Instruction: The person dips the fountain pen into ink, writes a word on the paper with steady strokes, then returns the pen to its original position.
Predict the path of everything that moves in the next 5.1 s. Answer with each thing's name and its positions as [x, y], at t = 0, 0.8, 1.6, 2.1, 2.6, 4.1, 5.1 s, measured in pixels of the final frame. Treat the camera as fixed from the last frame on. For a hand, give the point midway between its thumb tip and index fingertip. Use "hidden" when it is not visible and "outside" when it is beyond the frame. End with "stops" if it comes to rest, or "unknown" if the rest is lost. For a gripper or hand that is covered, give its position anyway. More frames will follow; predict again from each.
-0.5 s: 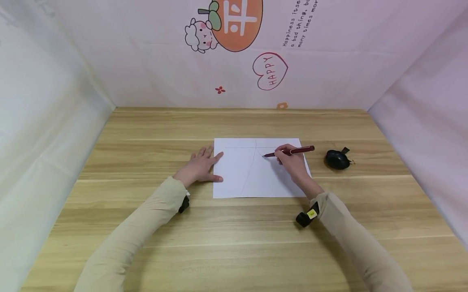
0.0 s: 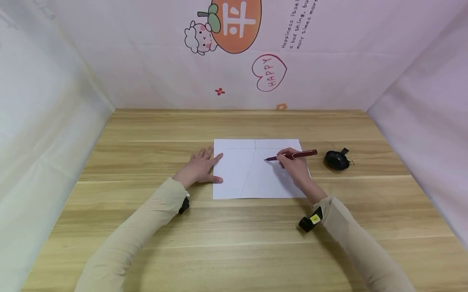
dark red fountain pen: [292, 156] [296, 158] [298, 159] [301, 160] [303, 162] [309, 166] [312, 167]
right hand: [282, 156] [285, 158] [288, 160] [290, 162] [292, 164] [299, 168] [301, 170]

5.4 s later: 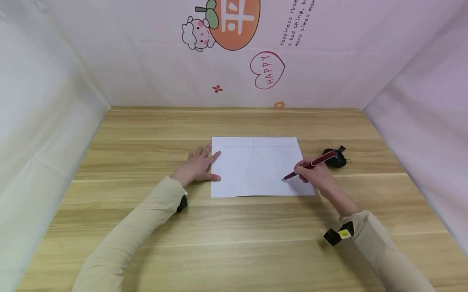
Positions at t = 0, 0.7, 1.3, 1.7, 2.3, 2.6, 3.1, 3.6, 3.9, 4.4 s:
dark red fountain pen: [311, 165] [312, 166] [315, 167] [317, 169] [320, 171] [321, 171] [323, 173] [325, 174] [330, 170] [342, 167]
right hand: [300, 169] [303, 171] [305, 174] [307, 176] [311, 177] [312, 178] [313, 179] [314, 180] [316, 174] [324, 164]

